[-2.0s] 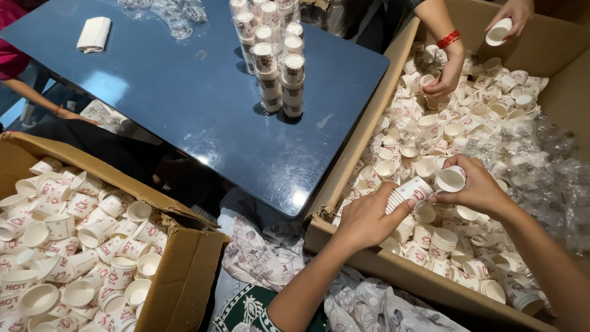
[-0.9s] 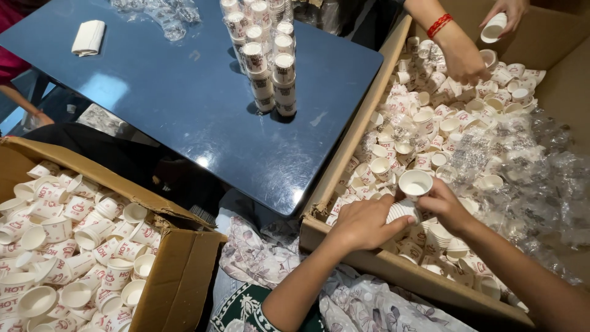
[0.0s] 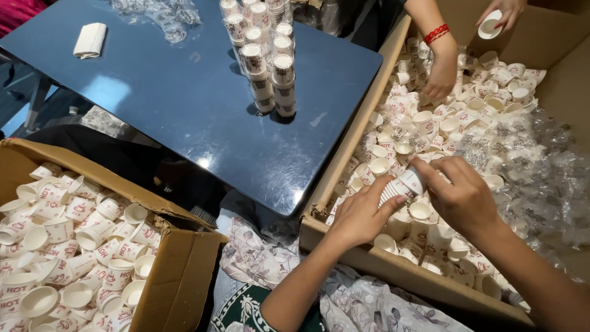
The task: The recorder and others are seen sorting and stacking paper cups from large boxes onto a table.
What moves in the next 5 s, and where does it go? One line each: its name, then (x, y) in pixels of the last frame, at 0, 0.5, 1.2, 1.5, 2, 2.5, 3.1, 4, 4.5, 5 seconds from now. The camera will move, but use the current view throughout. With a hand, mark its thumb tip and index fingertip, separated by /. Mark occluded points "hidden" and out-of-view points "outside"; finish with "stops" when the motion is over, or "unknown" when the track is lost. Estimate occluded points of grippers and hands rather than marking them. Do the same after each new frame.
tall stack of paper cups: (398, 192) (382, 175) (396, 182) (409, 187) (410, 181) (410, 182) (405, 185) (412, 186) (423, 199) (411, 190)
white printed paper cup: hidden hidden (445, 155) (434, 170) (422, 166) hidden hidden hidden hidden hidden
white printed paper cup: hidden hidden hidden hidden hidden (445, 161) (417, 173) hidden hidden hidden
white printed paper cup: hidden hidden hidden hidden hidden hidden hidden (461, 162) (437, 191) hidden
left hand: (402, 196)/(391, 176) (383, 176)/(376, 145) (392, 186)/(391, 153) (401, 198)/(408, 167) (401, 193)/(406, 160) (399, 194)/(405, 161) (399, 199)/(400, 163) (398, 202)/(403, 170) (405, 214)/(412, 180) (398, 204)/(406, 170)
right hand: (428, 178)/(415, 158) (417, 173)/(415, 147) (442, 169)/(446, 144) (433, 171)/(418, 159) (440, 169)/(425, 155) (435, 179)/(443, 154) (428, 167)/(404, 159) (465, 157)/(444, 151) (446, 159)/(402, 153) (379, 230)/(378, 220)

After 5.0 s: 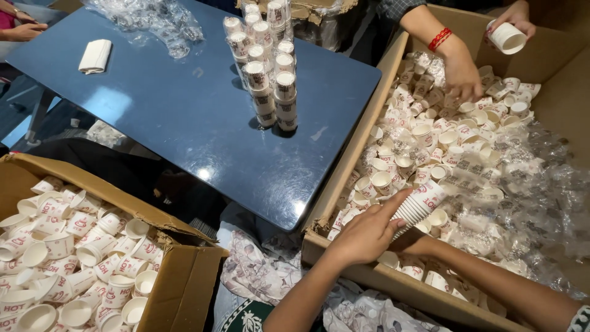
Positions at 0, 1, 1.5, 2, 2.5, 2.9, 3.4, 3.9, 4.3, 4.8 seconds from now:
tall stack of paper cups: (415, 207) (411, 205) (410, 204) (410, 204) (409, 196) (393, 173) (273, 152) (277, 159) stops
white printed paper cup: hidden hidden hidden hidden (426, 177) (403, 154) hidden hidden hidden hidden
clear plastic sleeve: hidden hidden hidden hidden hidden hidden hidden (390, 153) (393, 110) (340, 128)
left hand: (402, 221)/(409, 187) (399, 219)/(406, 187) (399, 218)/(405, 185) (399, 217)/(404, 184) (395, 210)/(398, 178) (384, 194)/(374, 156) (285, 169)/(263, 151) (291, 172)/(263, 161) (277, 177)/(264, 170) (304, 176)/(302, 174)
right hand: (383, 245)/(381, 235) (391, 239)/(387, 227) (400, 224)/(403, 211) (402, 225)/(404, 218) (445, 188)/(447, 183) (453, 181)/(458, 162) (429, 177)/(426, 163) (375, 181)/(365, 162) (450, 103)/(436, 81) (415, 116)/(395, 87)

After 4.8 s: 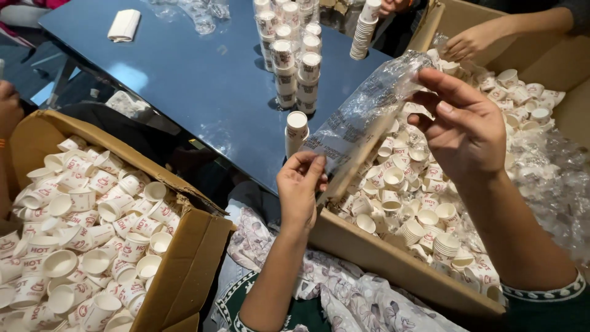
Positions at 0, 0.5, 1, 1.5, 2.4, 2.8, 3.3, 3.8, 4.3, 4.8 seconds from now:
tall stack of paper cups: (296, 135) (296, 135) (296, 135) (296, 135) (287, 159) (268, 177) (304, 234) (309, 239) (299, 225) (310, 232)
clear plastic sleeve: (364, 113) (375, 148) (361, 195) (337, 89) (285, 157) (266, 179) (304, 233) (304, 235) (297, 223) (311, 232)
left hand: (322, 159)/(320, 157) (327, 164)/(324, 162) (318, 167)/(318, 165) (282, 146)/(291, 156) (293, 167)/(286, 164) (300, 168)/(290, 163) (306, 196)/(302, 180) (295, 198)/(299, 196) (255, 222)/(271, 211) (294, 209)/(295, 202)
right hand: (445, 106)/(428, 74) (332, 163)/(324, 167) (341, 158)/(343, 157) (325, 118)/(322, 113) (305, 143)/(307, 145) (300, 134)/(294, 139) (305, 219)/(302, 217) (294, 215)/(295, 202) (297, 203)/(305, 194) (321, 188)/(325, 182)

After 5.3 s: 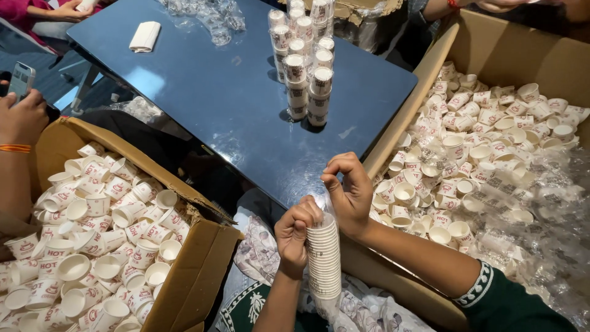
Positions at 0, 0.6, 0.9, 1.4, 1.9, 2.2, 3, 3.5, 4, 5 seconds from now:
tall stack of paper cups: (324, 261) (313, 254) (313, 263) (319, 264) (301, 262) (302, 253) (272, 169) (300, 105) stops
clear plastic sleeve: (324, 261) (313, 254) (313, 262) (318, 263) (301, 262) (302, 253) (272, 169) (300, 105) stops
left hand: (301, 222)/(308, 231) (281, 207)/(292, 218) (291, 205)/(303, 210) (312, 206)/(317, 209) (281, 192)/(301, 188) (295, 193)/(312, 187) (299, 183)/(276, 169) (312, 123)/(288, 111) (349, 153)/(334, 134) (413, 215)/(411, 192)
right hand: (322, 175)/(328, 173) (302, 210)/(309, 201) (308, 204)/(316, 195) (314, 197)/(312, 191) (306, 191)/(312, 178) (311, 178)/(305, 171) (353, 137)/(350, 128) (361, 137)/(361, 127) (428, 138)/(430, 133) (414, 226)/(418, 215)

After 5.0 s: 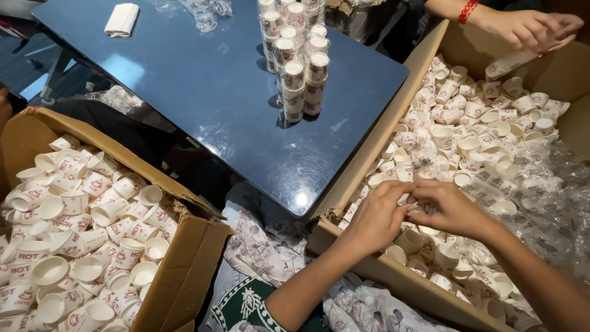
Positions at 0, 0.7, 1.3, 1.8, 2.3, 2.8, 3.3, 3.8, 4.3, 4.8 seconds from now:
short stack of paper cups: hidden (423, 201) (418, 210) (426, 212) (422, 202) (422, 204) (421, 206) (422, 211) (424, 204) (409, 197)
white printed paper cup: hidden (453, 185) (448, 206) (444, 215) hidden hidden hidden hidden hidden hidden
left hand: (408, 204)/(406, 180) (422, 203)/(409, 201) (427, 218)/(417, 197) (427, 215)/(417, 198) (427, 214)/(421, 197) (428, 213)/(417, 196) (426, 215)/(417, 197) (433, 219)/(416, 198) (432, 218)/(417, 198) (418, 205)/(409, 192)
right hand: (407, 215)/(411, 204) (454, 186)/(449, 167) (441, 215)/(472, 150) (441, 223)/(437, 178) (460, 193)/(451, 162) (418, 268)/(395, 248) (407, 244)/(401, 230) (439, 211)/(429, 180) (433, 225)/(465, 175) (435, 209)/(458, 159)

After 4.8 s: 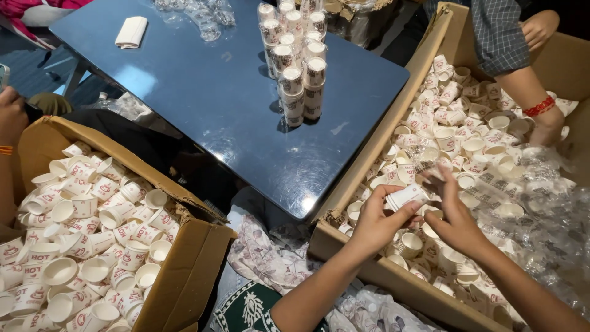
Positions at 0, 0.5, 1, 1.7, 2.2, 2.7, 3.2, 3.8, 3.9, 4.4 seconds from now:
short stack of paper cups: (406, 198) (408, 203) (407, 198) (410, 205) (415, 206) (413, 211) (414, 207) (415, 205) (416, 205) (407, 202)
few nested paper cups: hidden hidden (439, 184) (439, 188) (425, 199) hidden hidden hidden hidden hidden
few nested paper cups: hidden hidden hidden hidden hidden hidden (463, 183) (451, 187) (449, 186) (414, 189)
left hand: (414, 205)/(406, 193) (419, 210)/(405, 196) (418, 206)/(400, 193) (421, 213)/(402, 192) (425, 212)/(416, 195) (420, 207)/(410, 210) (422, 210)/(411, 204) (422, 210)/(414, 200) (423, 211)/(414, 202) (419, 204)/(407, 189)
right hand: (433, 210)/(455, 160) (414, 265)/(400, 240) (448, 193)/(440, 180) (436, 205)/(441, 166) (447, 199)/(433, 166) (430, 251)/(421, 243) (459, 196)/(454, 171) (466, 176)/(447, 171) (469, 179)/(454, 166) (433, 200)/(423, 184)

